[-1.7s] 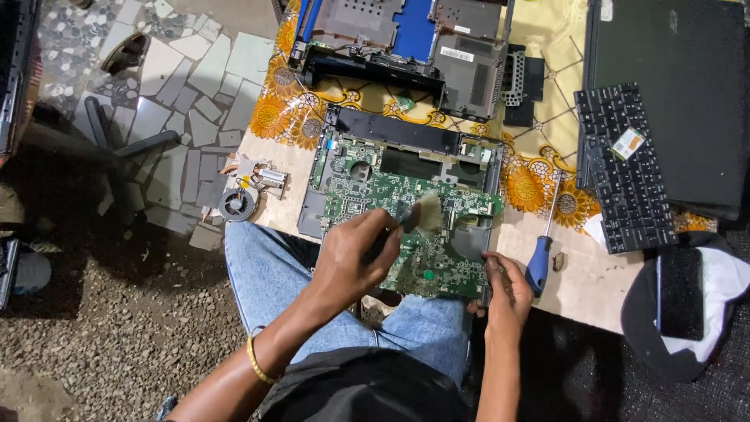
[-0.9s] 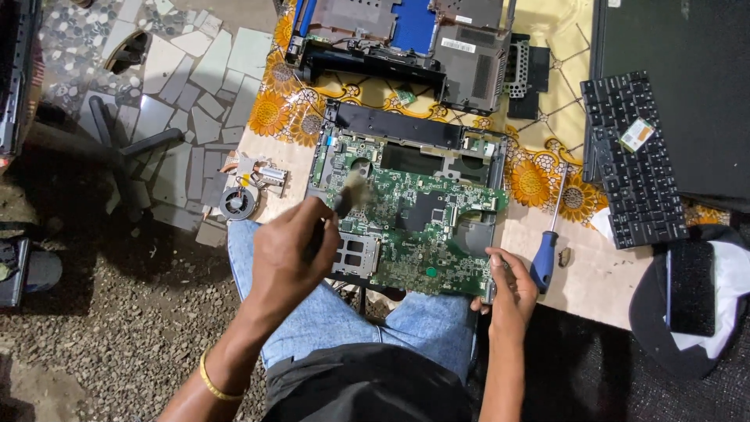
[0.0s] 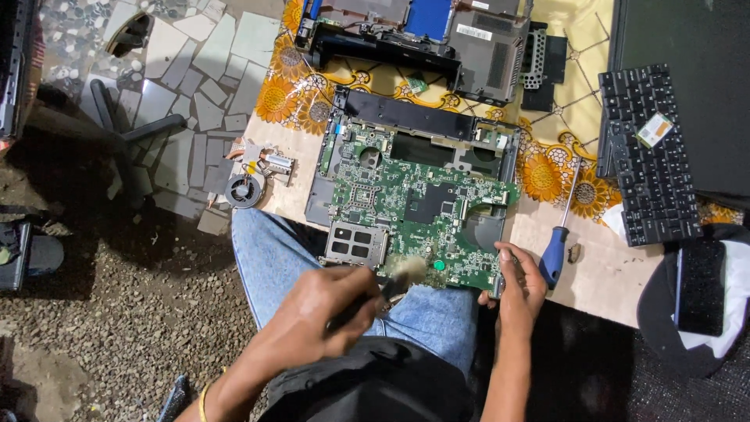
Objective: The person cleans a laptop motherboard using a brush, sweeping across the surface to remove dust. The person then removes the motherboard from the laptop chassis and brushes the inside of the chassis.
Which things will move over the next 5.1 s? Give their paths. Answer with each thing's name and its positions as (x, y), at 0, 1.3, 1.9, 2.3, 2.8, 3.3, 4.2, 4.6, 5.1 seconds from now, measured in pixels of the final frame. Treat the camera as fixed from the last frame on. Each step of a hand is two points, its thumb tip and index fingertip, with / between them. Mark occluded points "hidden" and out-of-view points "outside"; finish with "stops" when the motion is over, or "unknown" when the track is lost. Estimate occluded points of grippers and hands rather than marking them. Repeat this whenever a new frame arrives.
small black-handled brush with pale bristles: (384, 291) (370, 274) (368, 265) (368, 217) (363, 192) (356, 255) (354, 215) (360, 212) (375, 281)
left hand: (374, 304)/(368, 315) (375, 283)/(379, 275) (371, 272)/(366, 273) (364, 244)/(359, 240) (363, 217)/(357, 213) (358, 252)/(352, 260) (366, 242)/(348, 235) (369, 228)/(356, 230) (370, 296)/(383, 288)

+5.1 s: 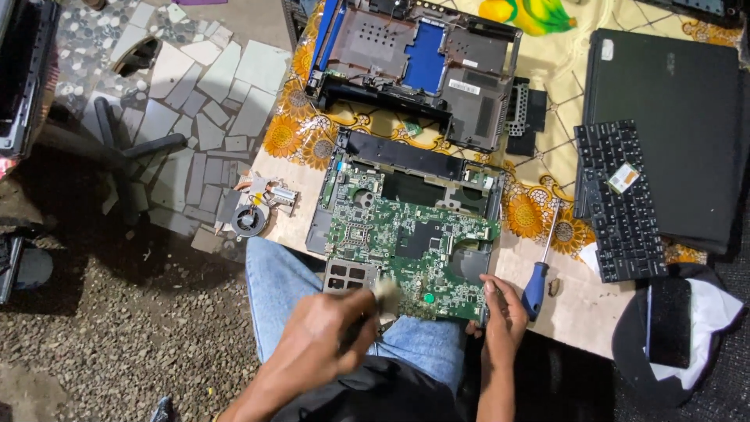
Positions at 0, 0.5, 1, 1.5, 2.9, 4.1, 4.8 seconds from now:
small black-handled brush with pale bristles: (370, 311) (365, 261) (365, 260) (367, 266) (358, 250) (354, 232) (369, 259)
left hand: (366, 325)/(378, 318) (366, 264)/(356, 273) (361, 274)/(358, 275) (367, 275)/(356, 281) (356, 254)/(351, 262) (356, 244)/(350, 243) (371, 259)/(365, 263)

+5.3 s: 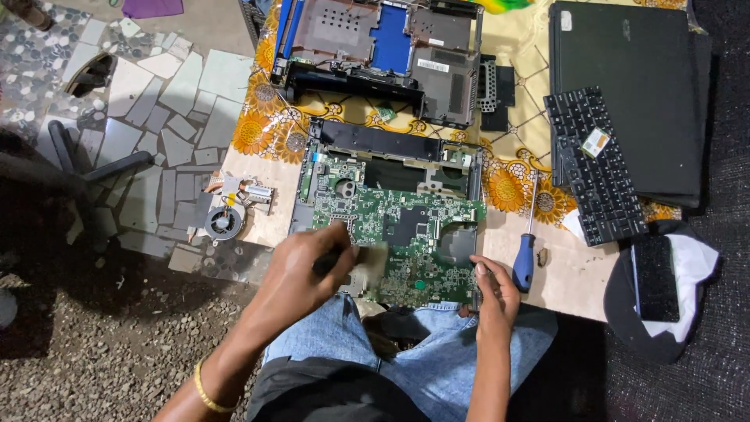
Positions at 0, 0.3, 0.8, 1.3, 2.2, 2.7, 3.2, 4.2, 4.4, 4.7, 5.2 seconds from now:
small black-handled brush with pale bristles: (349, 258) (355, 280) (349, 254) (347, 236) (353, 288) (356, 277) (351, 253) (353, 257) (348, 244) (358, 286) (355, 291)
left hand: (350, 256)/(347, 268) (347, 286)/(348, 295) (353, 279)/(343, 277) (347, 255)/(341, 253) (353, 299)/(351, 299) (356, 292)/(353, 296) (350, 271)/(349, 277) (355, 262)/(354, 270) (351, 266)/(347, 269) (357, 292)/(356, 298) (358, 295)/(353, 302)

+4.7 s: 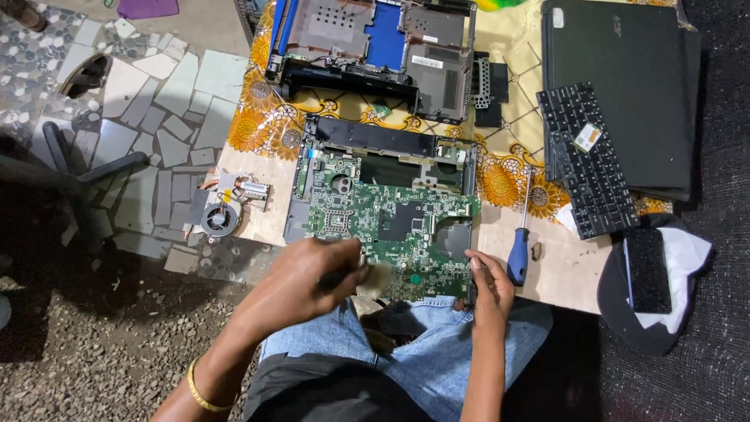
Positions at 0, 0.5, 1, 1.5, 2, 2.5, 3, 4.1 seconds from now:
small black-handled brush with pale bristles: (354, 277) (351, 282) (351, 269) (346, 280) (384, 230) (412, 197) (422, 184) (321, 219)
left hand: (354, 283)/(352, 289) (354, 285)/(349, 293) (353, 279)/(354, 282) (355, 291)/(350, 293) (392, 250)/(394, 249) (435, 200)/(425, 199) (427, 206)/(427, 201) (331, 232)/(330, 228)

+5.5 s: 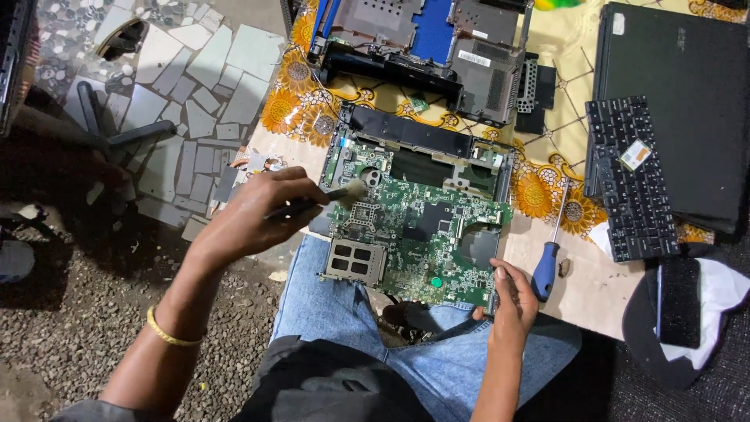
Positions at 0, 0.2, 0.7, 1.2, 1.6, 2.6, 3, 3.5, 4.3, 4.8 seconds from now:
small black-handled brush with pale bristles: (322, 200) (362, 216) (321, 230) (321, 224) (310, 183) (316, 205) (334, 156) (335, 152) (332, 155) (346, 172)
left hand: (322, 211)/(328, 206) (357, 228)/(368, 225) (314, 238)/(325, 239) (328, 236)/(330, 237) (320, 195)/(327, 189) (340, 205)/(328, 226) (343, 165)/(342, 165) (350, 157)/(343, 163) (347, 161)/(343, 164) (358, 176)/(353, 184)

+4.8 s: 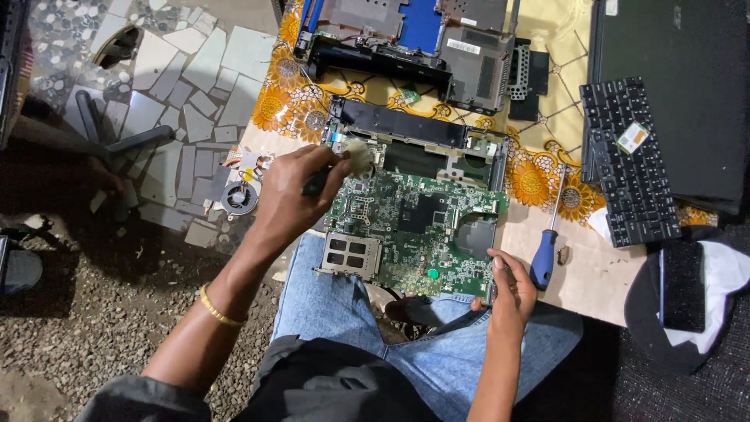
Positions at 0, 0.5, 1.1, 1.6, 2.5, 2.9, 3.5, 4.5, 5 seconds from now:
small black-handled brush with pale bristles: (334, 168) (331, 168) (357, 161) (337, 164) (315, 248) (318, 246) (330, 249) (388, 239) (406, 269)
left hand: (346, 171)/(342, 179) (346, 159)/(343, 178) (370, 174)/(366, 175) (348, 184)/(353, 167) (337, 251)/(338, 257) (343, 255)/(333, 253) (347, 258)/(341, 263) (408, 266)/(411, 256) (395, 273)/(402, 265)

